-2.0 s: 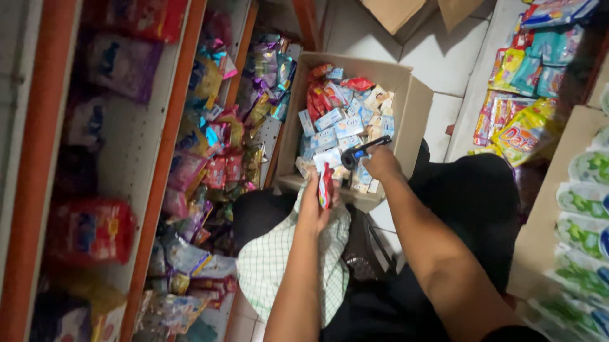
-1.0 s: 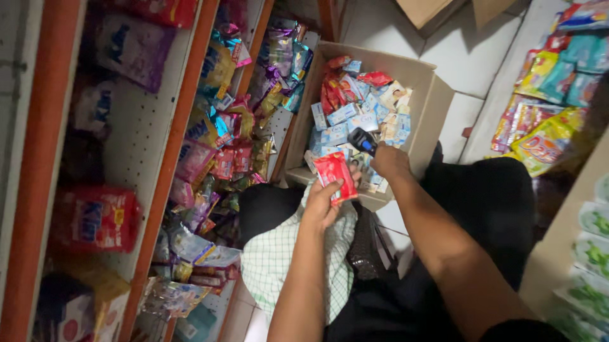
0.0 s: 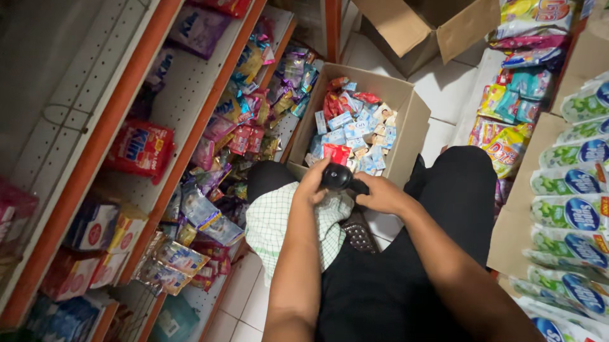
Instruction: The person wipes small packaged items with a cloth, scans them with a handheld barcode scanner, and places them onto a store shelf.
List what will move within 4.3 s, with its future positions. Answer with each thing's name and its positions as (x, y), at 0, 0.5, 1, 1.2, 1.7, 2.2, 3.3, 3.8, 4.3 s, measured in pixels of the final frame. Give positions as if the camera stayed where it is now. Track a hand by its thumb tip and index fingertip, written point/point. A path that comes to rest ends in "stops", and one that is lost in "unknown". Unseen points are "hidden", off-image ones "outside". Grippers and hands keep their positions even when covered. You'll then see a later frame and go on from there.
red Jelita soap packet: (336, 157) (336, 158) (328, 154) (309, 156) (316, 157) (327, 161) (155, 221) outside outside
black handheld barcode scanner: (343, 180) (342, 179) (340, 171) (347, 159) (359, 155) (333, 134) stops
left hand: (327, 154)/(334, 160) (330, 157)/(333, 162) (326, 152)/(330, 153) (314, 154)/(314, 152) (306, 149)/(317, 149) (334, 171)/(321, 151) (101, 280)/(108, 274) unknown
right hand: (360, 200)/(353, 180) (356, 198)/(353, 177) (350, 190)/(356, 174) (350, 176)/(360, 166) (359, 165)/(365, 168) (330, 150)/(328, 159) (160, 229)/(164, 228) unknown

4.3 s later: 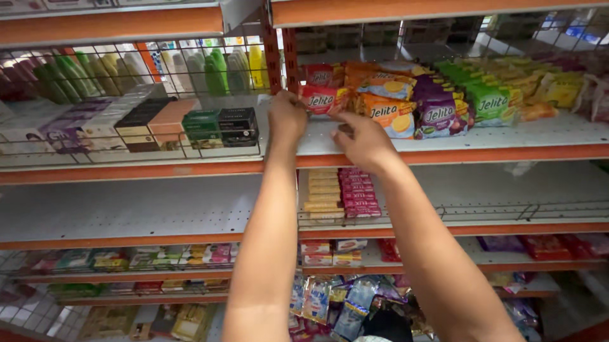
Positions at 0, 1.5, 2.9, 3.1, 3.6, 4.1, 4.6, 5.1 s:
red Jelita soap packet: (324, 100) (331, 87) (344, 92) (344, 92) hidden hidden hidden hidden
left hand: (298, 98)/(297, 98) (319, 92)/(315, 84) (401, 203)/(401, 195) (489, 340)/(489, 336) outside outside outside outside
right hand: (333, 133)/(336, 116) (311, 120)/(319, 119) (416, 239)/(412, 228) outside outside outside outside outside

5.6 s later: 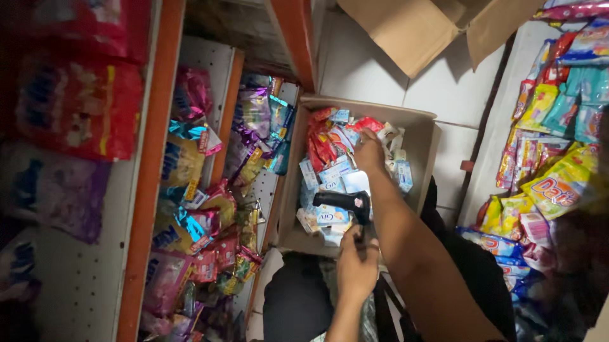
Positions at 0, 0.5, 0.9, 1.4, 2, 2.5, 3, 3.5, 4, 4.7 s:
red Jelita soap packet: (366, 126) (345, 185) (321, 292) (311, 306) (355, 297) (347, 298) (321, 307) (353, 287) (359, 289) (362, 294)
white and green checked cloth: (328, 318) (328, 318) (328, 318) (320, 325) outside (317, 341) stops
left hand: (374, 241)/(357, 227) (325, 233)/(342, 232) (317, 323)/(318, 301) outside/(306, 322) (368, 326)/(366, 311) (358, 334)/(352, 315) (317, 334)/(311, 316) (364, 318)/(367, 305) (373, 319)/(376, 311) (370, 321)/(377, 316)
right hand: (360, 142)/(359, 133) (361, 225)/(356, 208) (369, 311)/(364, 300) (356, 302)/(362, 291) outside/(398, 333) (381, 332)/(376, 316) (375, 323)/(371, 306) (373, 329)/(370, 299) (377, 329)/(372, 305) (369, 339)/(365, 320)

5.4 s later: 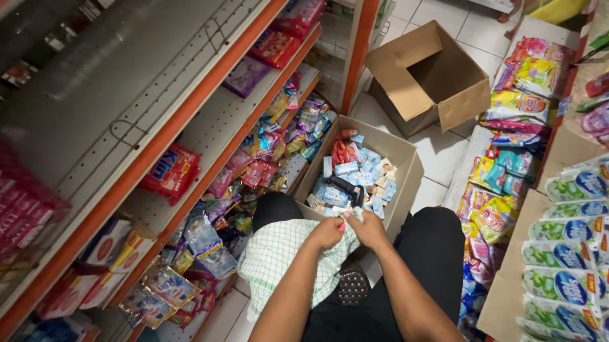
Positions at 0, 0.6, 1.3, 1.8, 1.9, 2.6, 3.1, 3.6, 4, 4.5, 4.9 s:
red Jelita soap packet: (342, 225) (342, 216) (342, 218) (341, 213) (342, 215) (343, 216) (343, 228) (333, 213) (334, 218) (318, 200) (329, 214)
left hand: (342, 230)/(342, 231) (345, 224)/(346, 216) (343, 225)/(346, 217) (345, 218)/(344, 215) (346, 218)/(345, 214) (348, 226)/(348, 227) (349, 236)/(348, 235) (337, 207)/(338, 203) (330, 201)/(339, 205) (302, 193)/(312, 187) (328, 198)/(338, 202)
right hand: (347, 216)/(351, 218) (348, 218)/(349, 210) (350, 214)/(364, 199) (352, 211)/(353, 213) (352, 212)/(352, 210) (353, 214)/(354, 212) (347, 220)/(351, 213) (363, 207)/(364, 203) (338, 220)/(342, 201) (330, 227)/(334, 208) (326, 232)/(332, 208)

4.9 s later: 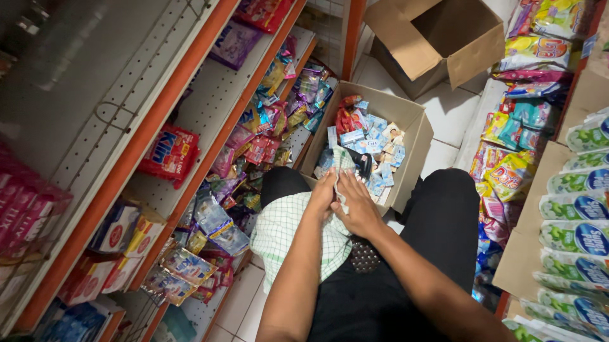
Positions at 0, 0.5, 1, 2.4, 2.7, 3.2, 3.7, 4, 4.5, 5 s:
red Jelita soap packet: (335, 185) (311, 167) (330, 175) (334, 185) (336, 186) (337, 179) (341, 193) (340, 194) (341, 198) (335, 196)
left hand: (333, 169)/(343, 172) (298, 165)/(314, 159) (327, 170)/(333, 166) (336, 171)/(343, 170) (338, 175)/(346, 175) (325, 169)/(335, 163) (339, 178)/(345, 181) (342, 179)/(345, 178) (346, 188)/(347, 186) (333, 175)/(335, 174)
right hand: (333, 204)/(337, 180) (326, 214)/(327, 185) (338, 196)/(345, 173) (338, 199)/(343, 173) (342, 193)/(348, 168) (343, 191)/(354, 171) (366, 177)/(352, 192) (356, 186)/(357, 178) (354, 184)/(354, 188) (344, 191)/(345, 192)

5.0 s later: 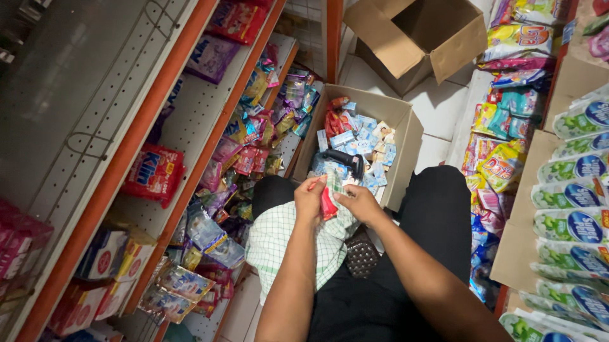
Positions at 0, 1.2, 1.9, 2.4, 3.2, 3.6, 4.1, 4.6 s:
red Jelita soap packet: (327, 200) (322, 179) (321, 181) (328, 183) (334, 198) (335, 192) (344, 188) (338, 191)
left hand: (323, 180)/(325, 178) (326, 180)/(332, 174) (314, 176)/(322, 172) (329, 180)/(337, 179) (333, 179)/(342, 183) (336, 181)/(347, 190) stops
right hand: (335, 196)/(337, 196) (332, 199)/(335, 185) (336, 204)/(339, 200) (337, 196)/(337, 189) (338, 193)/(343, 185) (340, 188)/(344, 184) (356, 177)/(350, 183) (345, 186)/(346, 186)

